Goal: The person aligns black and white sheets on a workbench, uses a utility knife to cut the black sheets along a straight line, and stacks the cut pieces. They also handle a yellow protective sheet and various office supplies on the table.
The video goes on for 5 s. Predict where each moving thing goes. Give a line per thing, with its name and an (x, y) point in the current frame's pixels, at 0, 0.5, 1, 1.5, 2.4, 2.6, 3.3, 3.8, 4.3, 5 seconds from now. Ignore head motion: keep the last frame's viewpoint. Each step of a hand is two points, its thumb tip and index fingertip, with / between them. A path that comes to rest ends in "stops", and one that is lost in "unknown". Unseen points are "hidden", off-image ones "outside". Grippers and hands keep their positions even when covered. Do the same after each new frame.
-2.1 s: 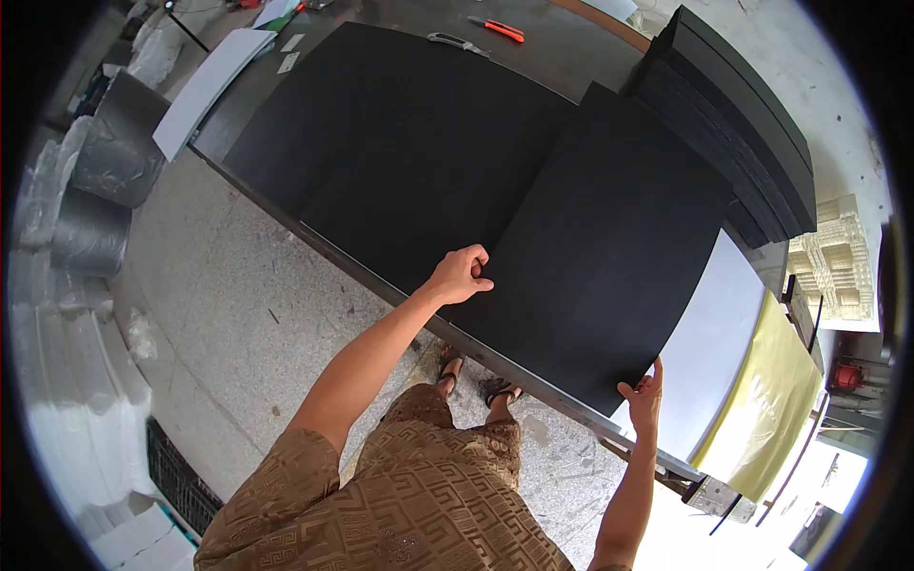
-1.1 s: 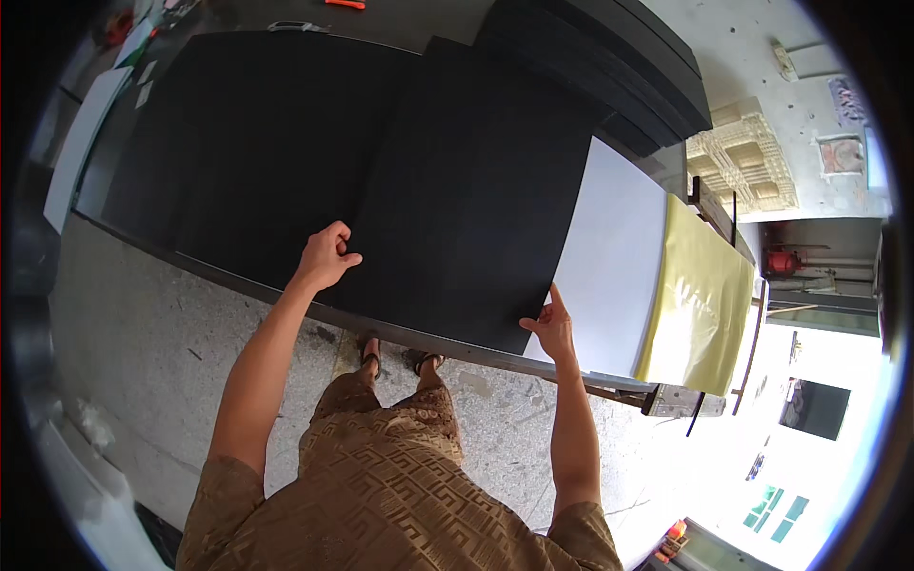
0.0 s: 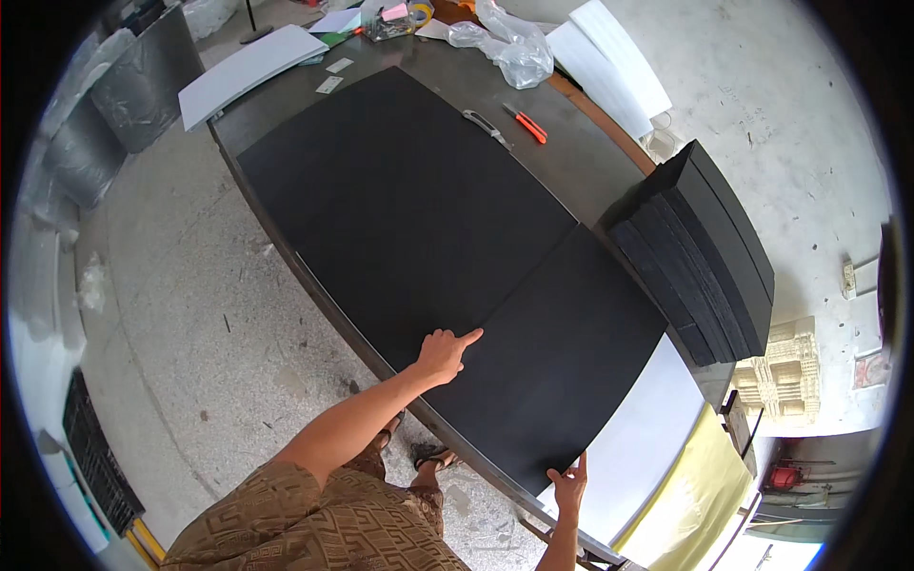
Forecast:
black foam sheet: (554, 360) (558, 360) (560, 361) (566, 364) (527, 312) (499, 290) (513, 277) stops
long black foam panel: (393, 214) (393, 214) (393, 214) (396, 213) (384, 167) (367, 143) (375, 136) stops
long white adhesive sheet: (643, 435) (643, 435) (643, 435) (648, 434) (605, 407) (580, 399) (570, 403) stops
yellow backing paper: (693, 500) (693, 500) (693, 500) (693, 500) (693, 500) (693, 500) (693, 500) (691, 466) (683, 498) (680, 516)
left hand: (461, 365)/(481, 329) (458, 365)/(478, 331) (455, 359)/(466, 334) (484, 365)/(492, 331) (419, 303)/(431, 271) (394, 275)/(405, 245) (547, 341)/(551, 315) (541, 334)/(548, 312) (519, 326)/(530, 304) (513, 314)/(514, 287)
right hand: (550, 472)/(583, 447) (547, 473)/(580, 448) (541, 471)/(582, 446) (533, 469)/(574, 441) (486, 431)/(531, 406) (459, 406)/(507, 384) (633, 456)/(644, 475) (642, 455)/(639, 466) (661, 492)/(658, 501) (696, 532)/(695, 539)

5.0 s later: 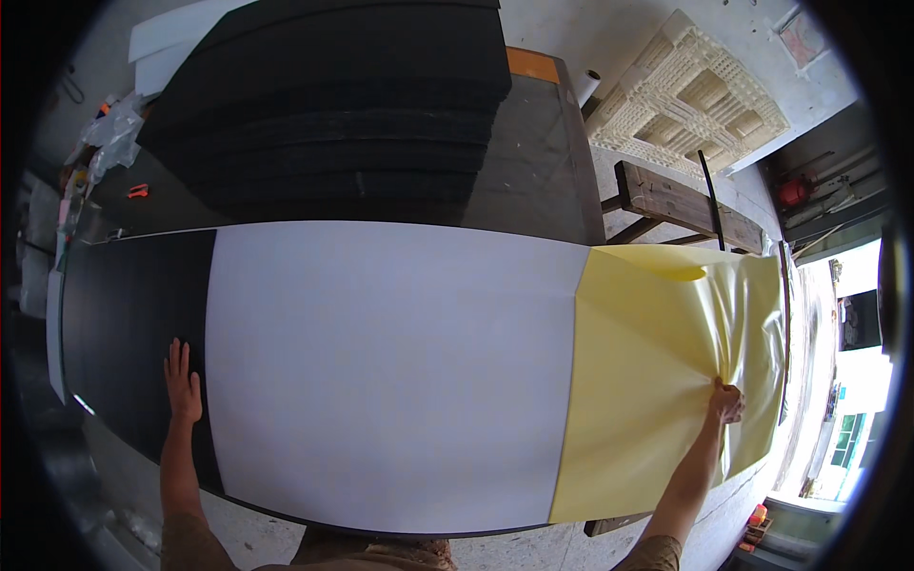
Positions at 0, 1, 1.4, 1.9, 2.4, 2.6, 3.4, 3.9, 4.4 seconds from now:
black foam sheet: (336, 50) (336, 50) (337, 63) (308, 155) (414, 323) (493, 323) (669, 566) outside outside
narrow black foam strip: outside outside outside (280, 60) (310, 197) (335, 254) (593, 423) (606, 320) (640, 164)
yellow backing paper: (678, 371) (694, 358) stops
left hand: (192, 371)/(183, 346) (165, 136)/(148, 138) (196, 102)/(170, 112) (199, 331)/(198, 284) (257, 405)/(197, 315) (305, 441)/(258, 367) outside/(523, 563) (598, 472)/(604, 451) (532, 453)/(536, 445)
right hand: (717, 378)/(723, 387) (629, 413)/(637, 399) (525, 522)/(532, 511) (320, 396)/(335, 351) (395, 485)/(401, 458) (433, 517)/(440, 491) outside outside outside

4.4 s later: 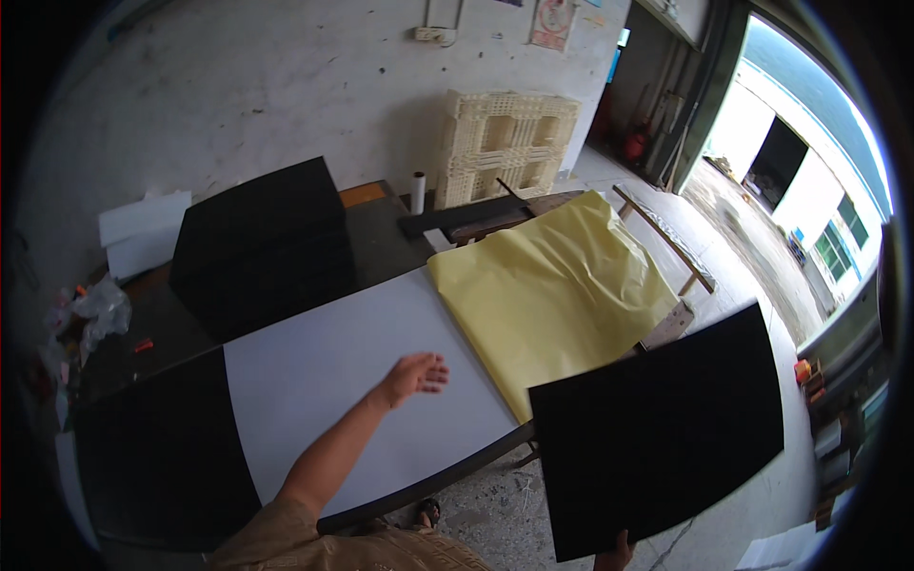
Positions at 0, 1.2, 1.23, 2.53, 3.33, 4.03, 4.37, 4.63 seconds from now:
black foam sheet: (664, 435) (464, 225) (473, 220) (403, 286) (307, 377) (315, 397) stops
left hand: (429, 352)/(439, 359) (275, 476)/(289, 473) (278, 473)/(291, 470) (242, 448)/(274, 436) (258, 476)/(243, 468) (274, 491)/(259, 485) stops
right hand: (626, 531)/(632, 517) (514, 203)/(511, 207) (516, 198)/(512, 203) (482, 330)/(479, 323) (402, 439)/(395, 392) (398, 452)/(389, 407) stops

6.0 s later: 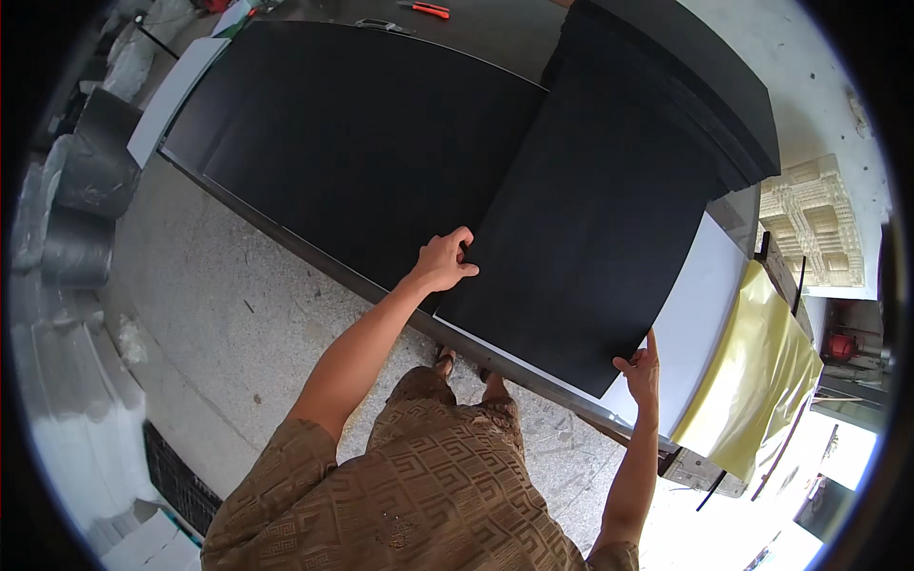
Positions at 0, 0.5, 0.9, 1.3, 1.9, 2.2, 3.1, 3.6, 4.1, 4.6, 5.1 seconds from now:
black foam sheet: (593, 236) (588, 240) (576, 242) (572, 247) (588, 251) (580, 249) (571, 248) (570, 226) stops
left hand: (476, 270)/(467, 247) (476, 274)/(468, 252) (473, 276)/(466, 249) (471, 274)/(465, 251) (486, 277)/(493, 233) (483, 278)/(490, 234) (511, 293)/(508, 253) (501, 293)/(498, 254) (514, 294)/(509, 253) (332, 293)/(322, 262) (236, 234)/(231, 225)
right hand: (615, 360)/(650, 324) (607, 363)/(641, 328) (603, 363)/(635, 328) (603, 362)/(635, 327) (609, 368)/(639, 329) (606, 365)/(638, 328) (599, 368)/(633, 327) (593, 359)/(616, 324) (547, 320)/(571, 294) (565, 289)/(578, 279) (361, 176)/(369, 156)

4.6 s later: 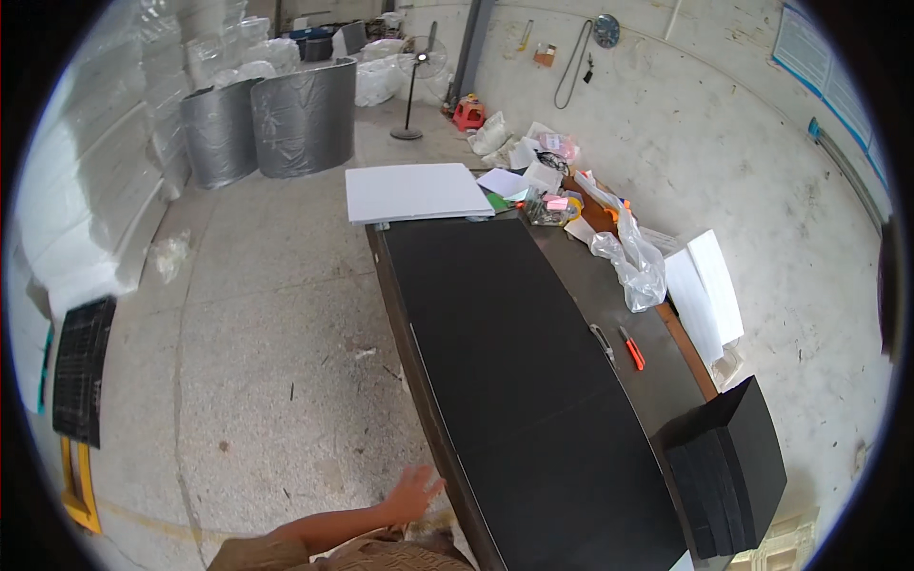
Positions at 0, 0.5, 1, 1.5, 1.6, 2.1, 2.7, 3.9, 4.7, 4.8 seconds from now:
stack of white sheets: (414, 193) (414, 193) (414, 193) (411, 195) (413, 194) (408, 168) (518, 236) (479, 358) stops
left hand: (431, 505)/(446, 482) (383, 385)/(380, 370) (319, 250)/(315, 266) (349, 215)/(354, 225) (349, 214)/(355, 221) (325, 207)/(337, 207) (418, 237)/(434, 240) (488, 225)/(498, 222) (531, 215)/(531, 213) (530, 212)/(529, 211)
right hand: outside (520, 449)/(535, 441) (480, 383)/(495, 378) (445, 357)/(457, 359) (441, 338)/(454, 339) (406, 213)/(414, 220) (493, 293)/(500, 301) (414, 388)/(415, 397) (408, 390)/(409, 393) (407, 389)/(408, 393)

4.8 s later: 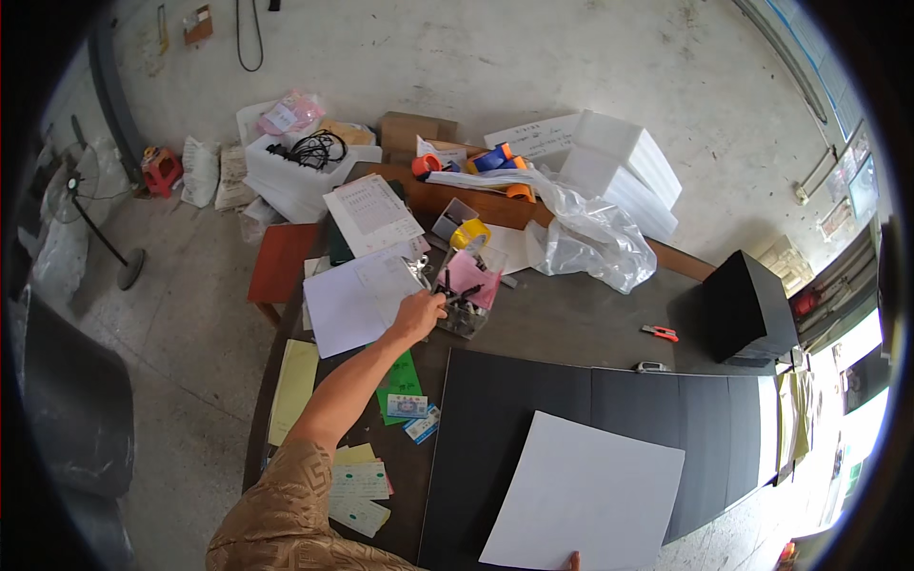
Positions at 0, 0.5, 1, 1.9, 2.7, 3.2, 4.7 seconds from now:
stack of white sheets: (588, 494) (594, 493) (596, 496) (597, 492) (606, 503) (603, 499) hidden
clear pen holder with pink notes: (466, 294) (492, 296) (438, 205) (381, 189) stops
clipped white papers: (364, 295) (364, 295) (364, 295) (364, 295) (364, 295) (398, 303) (461, 158)
pile of printed forms: (371, 216) (371, 216) (371, 216) (380, 236) (388, 229) (376, 221) (376, 221)
left hand: (447, 311)/(441, 307) (464, 316)/(458, 311) (417, 244)/(407, 240) (370, 260)/(348, 222) (355, 247)/(349, 220) (406, 294)/(387, 271) (455, 182)/(450, 193)
right hand: (576, 554)/(567, 548) (580, 552)/(571, 546) (576, 557)/(567, 551) (579, 566)/(570, 562) outside/(574, 566) outside/(575, 567) unknown

